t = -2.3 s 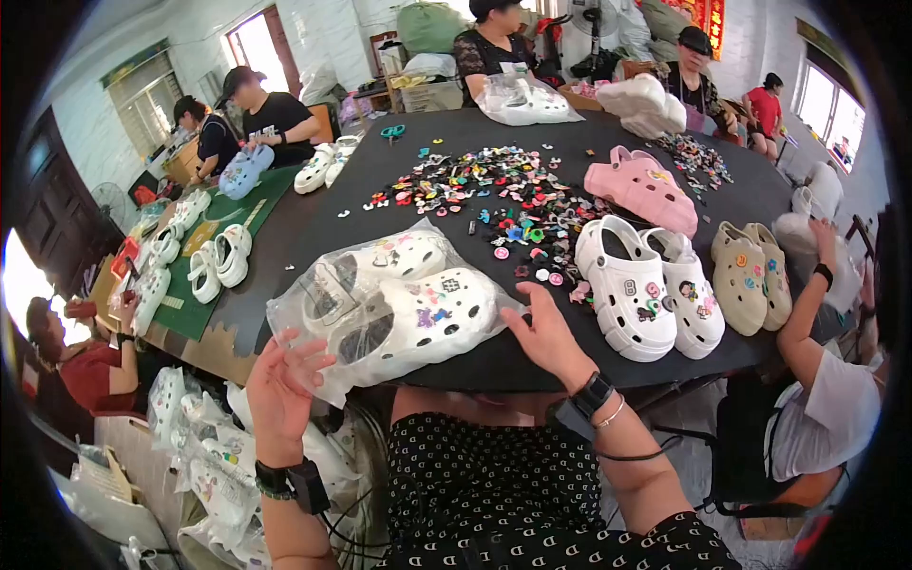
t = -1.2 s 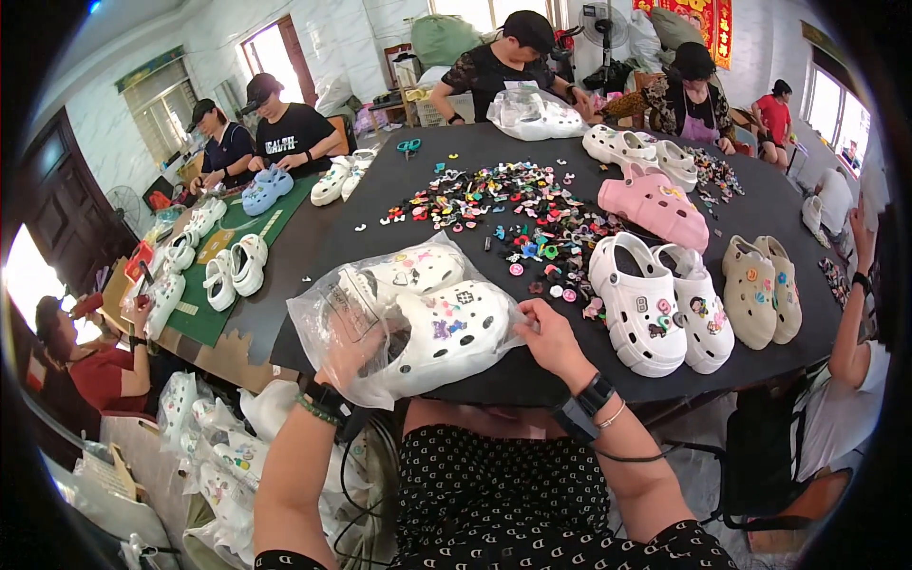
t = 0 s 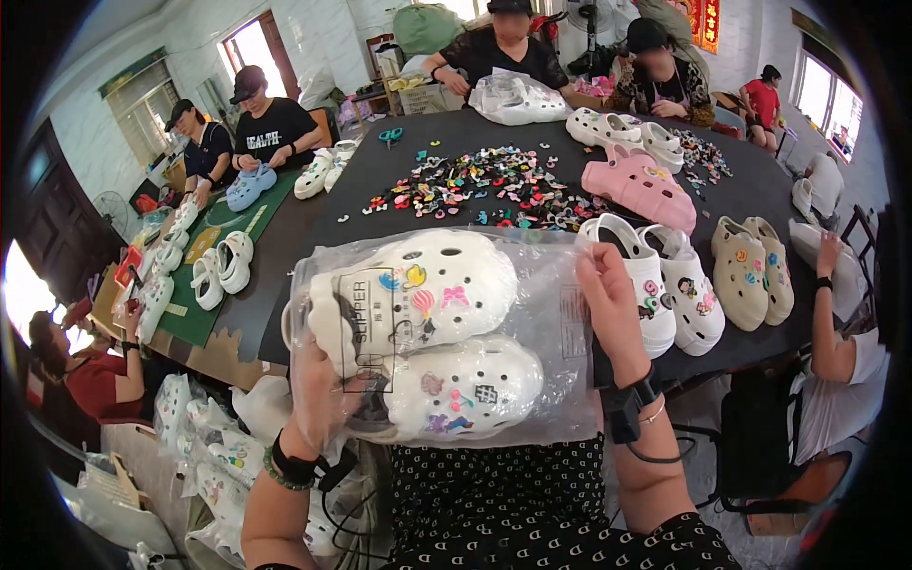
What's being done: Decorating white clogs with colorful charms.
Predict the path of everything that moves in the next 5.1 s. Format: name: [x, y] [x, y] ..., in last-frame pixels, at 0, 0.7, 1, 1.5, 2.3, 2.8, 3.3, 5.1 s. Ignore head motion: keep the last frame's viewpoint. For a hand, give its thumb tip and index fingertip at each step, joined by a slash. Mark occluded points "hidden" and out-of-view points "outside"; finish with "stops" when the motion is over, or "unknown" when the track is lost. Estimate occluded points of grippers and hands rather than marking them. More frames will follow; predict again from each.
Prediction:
white clog with purple charm: [442, 389] [420, 392] [424, 406] [380, 352] [401, 327] stops
white clog with pink bow charm: [413, 289] [379, 298] [390, 307] [326, 284] [372, 272] stops
clear plastic slipper bag: [449, 336] [448, 330] [449, 348] [648, 262] [631, 293] [480, 353] [470, 463] [473, 382]
left hand: [369, 369]/[368, 342] [348, 381]/[347, 355] [353, 384]/[356, 359] [324, 347]/[320, 324] [333, 335]/[329, 315] [463, 402]/[448, 334] [464, 473]/[482, 425] [449, 408]/[447, 370]
right hand: [574, 273]/[579, 266] [581, 317]/[586, 304] [567, 343]/[595, 334] [772, 277]/[778, 267] [711, 362]/[736, 349] [491, 496]/[482, 483] [512, 465]/[491, 434] [506, 422]/[507, 415]

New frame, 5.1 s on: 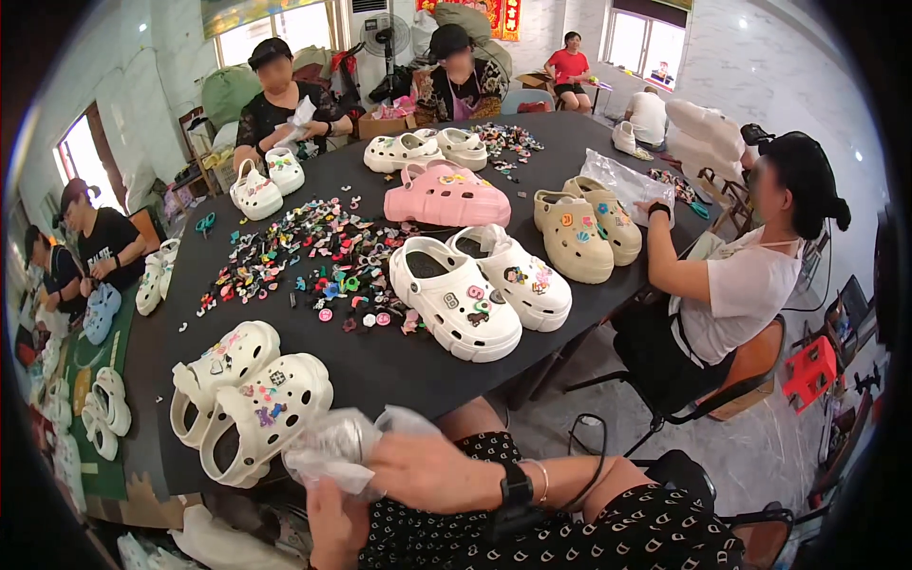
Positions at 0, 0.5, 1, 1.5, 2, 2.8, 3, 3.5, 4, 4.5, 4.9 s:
clear plastic slipper bag: [342, 449] [331, 462] [357, 478] [346, 494] [340, 478] [165, 411] [203, 386] [204, 386] [204, 387] hidden hidden
left hand: [336, 479]/[321, 444] [341, 476]/[309, 440] [357, 498]/[366, 473] [331, 490]/[349, 460] [345, 509]/[334, 465] [167, 426]/[160, 412] [204, 402]/[198, 394] [219, 376]/[215, 371] [194, 366]/[204, 372] [174, 399]/[159, 378] [199, 393]/[195, 372]
right hand: [388, 473]/[384, 467] [383, 484]/[357, 469] [388, 473]/[363, 463] [382, 481]/[355, 468] [384, 488]/[349, 479] [384, 372]/[371, 363] [393, 367]/[383, 359] [390, 369]/[380, 360] [391, 371]/[381, 362] [380, 377]/[372, 368] [380, 380]/[371, 370]

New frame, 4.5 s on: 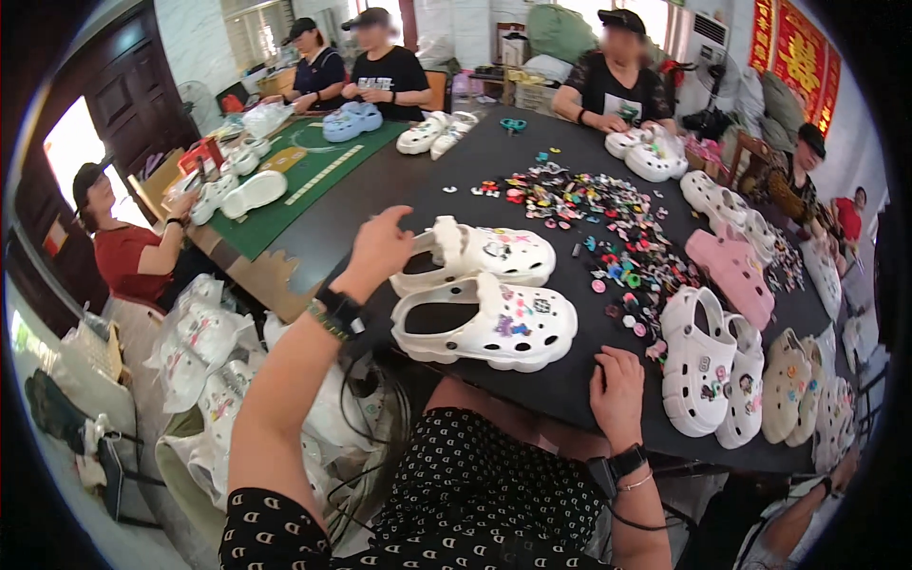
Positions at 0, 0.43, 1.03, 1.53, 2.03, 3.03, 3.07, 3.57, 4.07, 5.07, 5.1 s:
white clog with purple charm: [487, 323] [487, 323] [500, 326] stops
left hand: [413, 236]/[413, 209] [453, 254]/[464, 234] [475, 300]/[448, 285] [495, 289]/[500, 278] [501, 294]/[515, 285] [496, 337]/[513, 307] [497, 337]/[514, 307] [494, 334]/[510, 305] [499, 339]/[514, 326] [501, 337]/[516, 314] [501, 337]/[517, 314]
right hand: [602, 372]/[604, 360] [601, 374]/[603, 361] [584, 375]/[589, 360] [586, 374]/[592, 360] [588, 374]/[594, 362] [600, 375]/[603, 362] [600, 375]/[603, 362] [617, 347]/[623, 336] [622, 316]/[628, 299] [634, 315]/[636, 304] [634, 315]/[636, 304]

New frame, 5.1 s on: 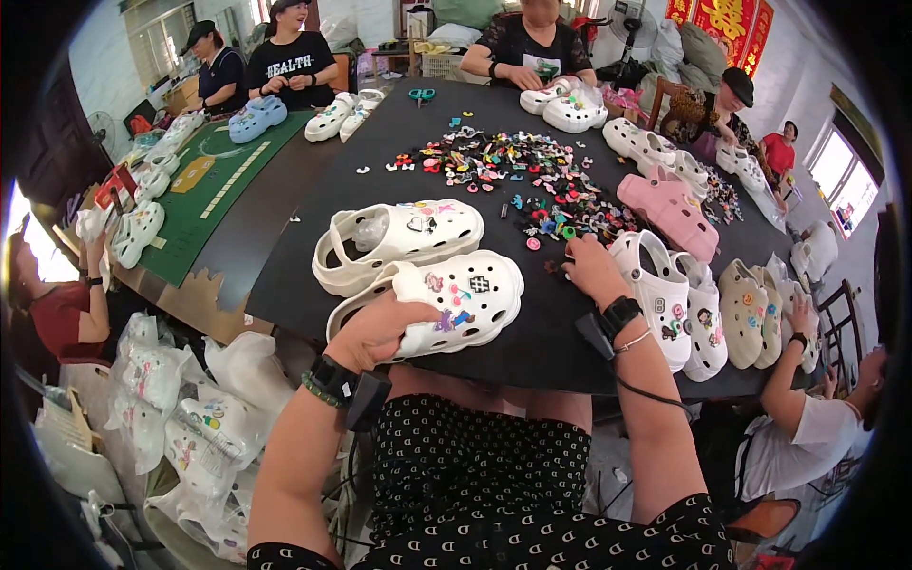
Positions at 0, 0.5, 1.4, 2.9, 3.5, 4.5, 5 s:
left hand: [440, 315]/[450, 287] [439, 314]/[450, 286] [437, 316]/[450, 283] [443, 319]/[460, 279] [444, 323]/[459, 285] [449, 285]/[457, 273] [391, 337]/[371, 298]
right hand: [571, 264]/[572, 254] [569, 248]/[574, 244] [577, 252]/[577, 246] [486, 305]/[487, 298] [486, 299]/[484, 247] [487, 303]/[485, 293] [556, 296]/[564, 260]

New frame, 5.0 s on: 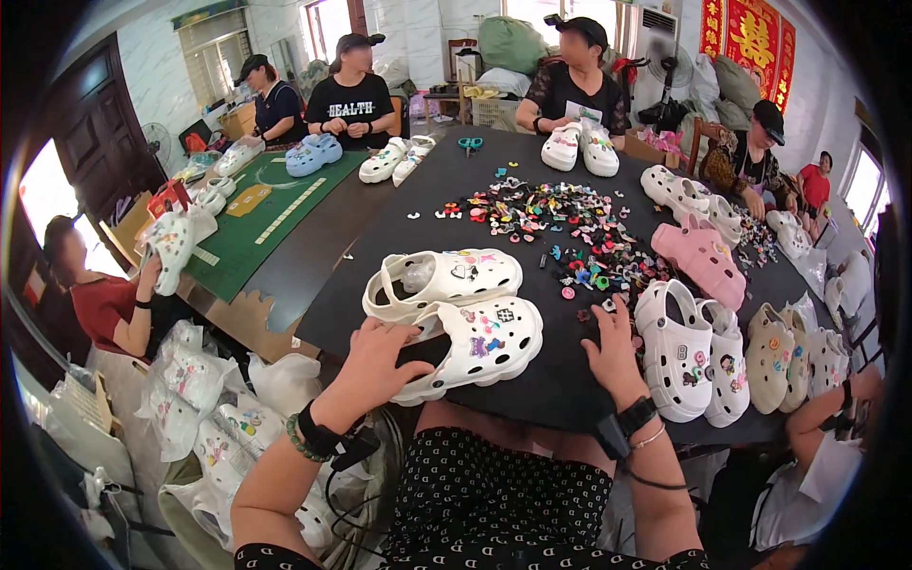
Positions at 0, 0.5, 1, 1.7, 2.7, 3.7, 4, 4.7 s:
white clog with purple charm: [467, 346] [464, 349] [457, 343] [314, 252] [296, 239] stops
white clog with pink bow charm: [446, 281] [446, 281] [450, 282] [283, 224] [249, 233] stops
bagged pair of white clogs: hidden hidden hidden hidden [176, 398] hidden hidden [503, 336]
left hand: [429, 371]/[415, 335] [419, 345]/[411, 286] [402, 333]/[398, 310] [268, 252]/[254, 243] [195, 348]/[167, 339] unknown
right hand: [587, 344]/[596, 309] [573, 365]/[578, 351] [573, 365]/[576, 351] [586, 372]/[587, 357] [590, 360]/[589, 347] [561, 364]/[564, 350] stops

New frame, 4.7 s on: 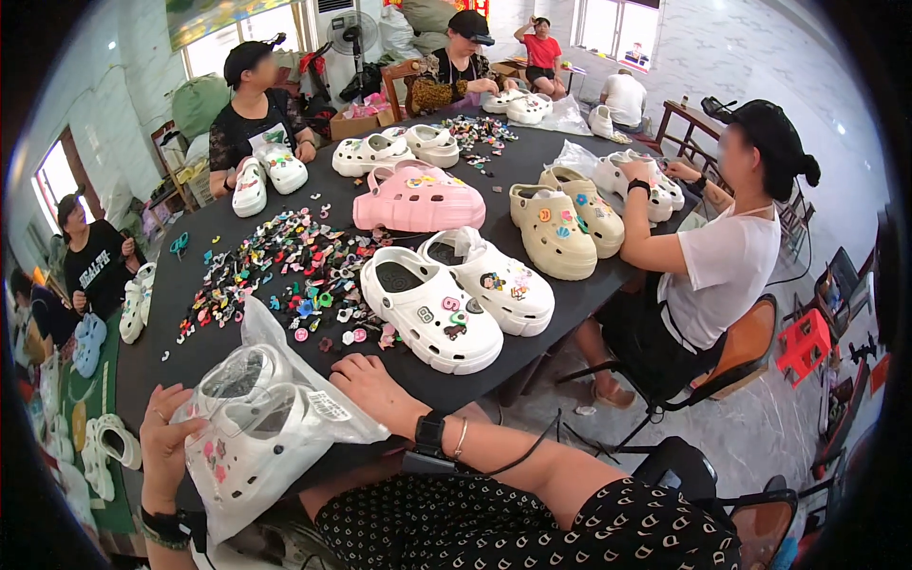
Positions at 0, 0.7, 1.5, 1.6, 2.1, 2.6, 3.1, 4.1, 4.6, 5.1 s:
bagged pair of white clogs: [264, 425] [247, 421] [232, 425] [237, 426] [243, 425] [250, 422] [252, 420] [253, 424] [257, 427] [245, 426]
left hand: [188, 433]/[197, 427] [177, 453]/[169, 425] [223, 505]/[188, 495] [235, 514]/[210, 509] [342, 498]/[381, 508] [361, 493]/[379, 498] [357, 486]/[383, 495] [365, 509]/[377, 525] [370, 527]/[382, 542] [308, 460]/[273, 435]
right hand: [344, 399]/[337, 382] [344, 398]/[337, 382] [306, 407]/[321, 399] [308, 409]/[325, 402] [335, 404]/[344, 410] [363, 496]/[386, 499] [363, 481]/[389, 496] [310, 366]/[329, 384] [312, 304]/[337, 325] [337, 417]/[341, 409]

